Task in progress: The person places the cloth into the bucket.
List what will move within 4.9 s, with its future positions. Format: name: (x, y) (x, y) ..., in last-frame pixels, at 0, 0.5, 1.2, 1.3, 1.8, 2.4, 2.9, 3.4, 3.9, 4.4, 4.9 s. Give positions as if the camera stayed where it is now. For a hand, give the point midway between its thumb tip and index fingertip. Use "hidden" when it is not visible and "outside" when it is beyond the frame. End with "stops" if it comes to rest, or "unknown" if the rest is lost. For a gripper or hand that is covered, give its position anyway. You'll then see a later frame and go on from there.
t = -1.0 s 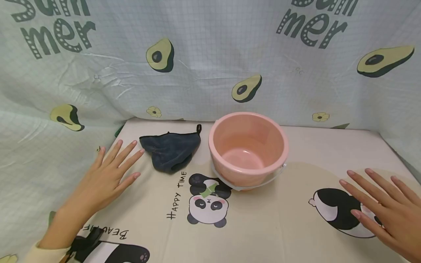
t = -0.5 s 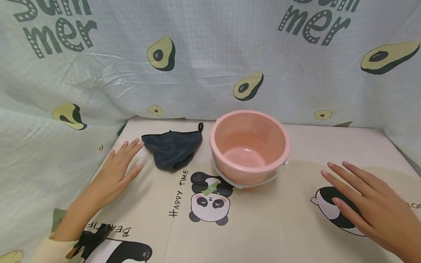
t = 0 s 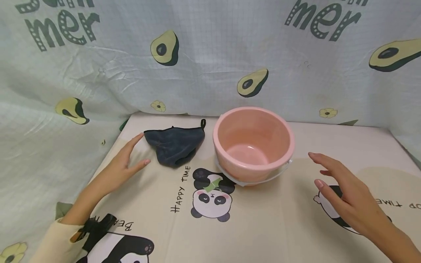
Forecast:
dark blue cloth: (175, 145) (175, 145) (175, 145) (175, 145) (178, 145) (178, 145) (181, 146) (183, 147) (185, 146) (182, 144) (186, 138)
left hand: (144, 147) (145, 140) (159, 140) (161, 141) (166, 143) (169, 145) (177, 149) (180, 151) (177, 147) (181, 130) (186, 130)
right hand: (310, 169) (299, 151) (280, 141) (280, 140) (281, 136) stops

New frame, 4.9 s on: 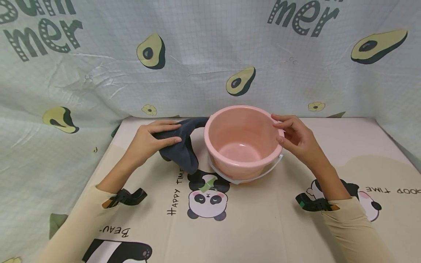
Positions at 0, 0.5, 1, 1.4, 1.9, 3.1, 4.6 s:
dark blue cloth: (178, 140) (178, 130) (178, 118) (183, 107) (199, 89) (231, 101) (240, 133)
left hand: (178, 132) (177, 123) (176, 110) (183, 99) (200, 80) (236, 89) (243, 121)

